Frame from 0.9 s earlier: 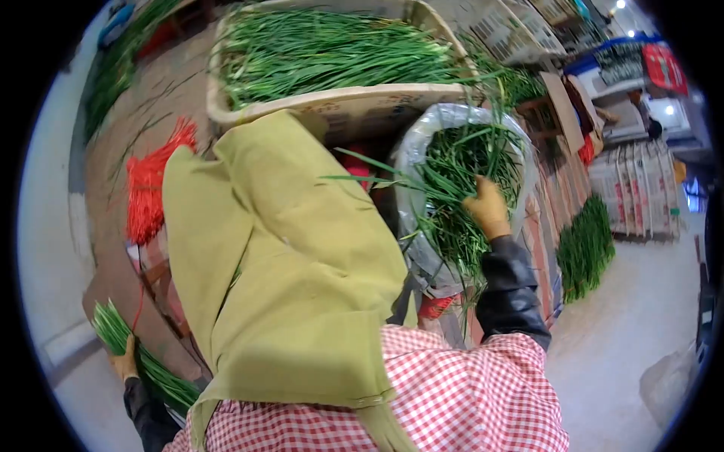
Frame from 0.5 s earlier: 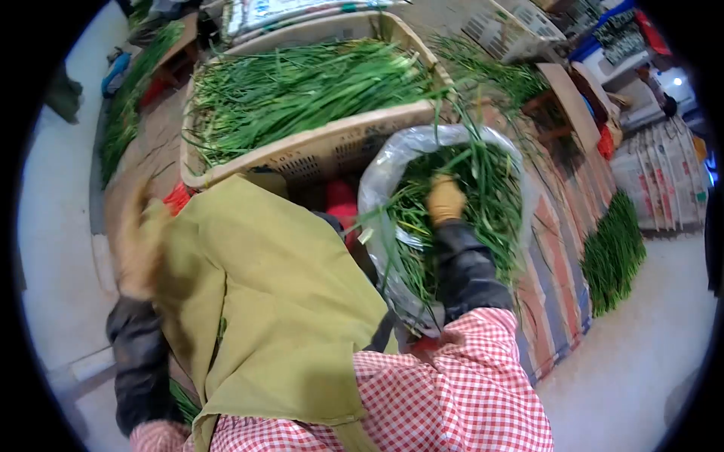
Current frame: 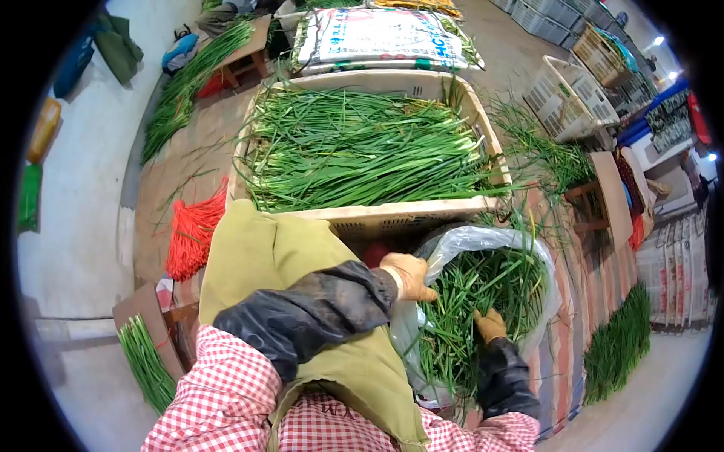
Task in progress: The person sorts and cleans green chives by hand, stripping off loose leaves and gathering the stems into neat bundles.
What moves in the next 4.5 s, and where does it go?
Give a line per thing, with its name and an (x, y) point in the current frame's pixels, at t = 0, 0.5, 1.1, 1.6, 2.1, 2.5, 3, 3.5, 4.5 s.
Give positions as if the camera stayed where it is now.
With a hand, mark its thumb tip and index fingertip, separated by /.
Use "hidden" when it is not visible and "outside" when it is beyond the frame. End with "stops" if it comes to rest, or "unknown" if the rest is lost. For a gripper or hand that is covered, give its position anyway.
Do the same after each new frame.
large bunch of untrimmed chives: (390, 175) (390, 175) (418, 171) (376, 144) (379, 147) (380, 144) (381, 140) (374, 89) (164, 235)
left hand: (430, 289)/(418, 268) (395, 130)/(375, 124) (424, 198)/(421, 147) (380, 132)/(386, 133) (377, 133)/(379, 136) (380, 133)/(384, 136) (378, 133)/(384, 136) (376, 95)/(377, 71) (123, 234)/(132, 218)
right hand: (472, 314)/(487, 316) (452, 189)/(453, 191) (440, 181)/(442, 183) (448, 174)/(450, 174) (449, 190)/(442, 172) (433, 143)/(429, 140) (435, 116)/(437, 125) (384, 67)/(378, 82) (184, 103)/(204, 110)

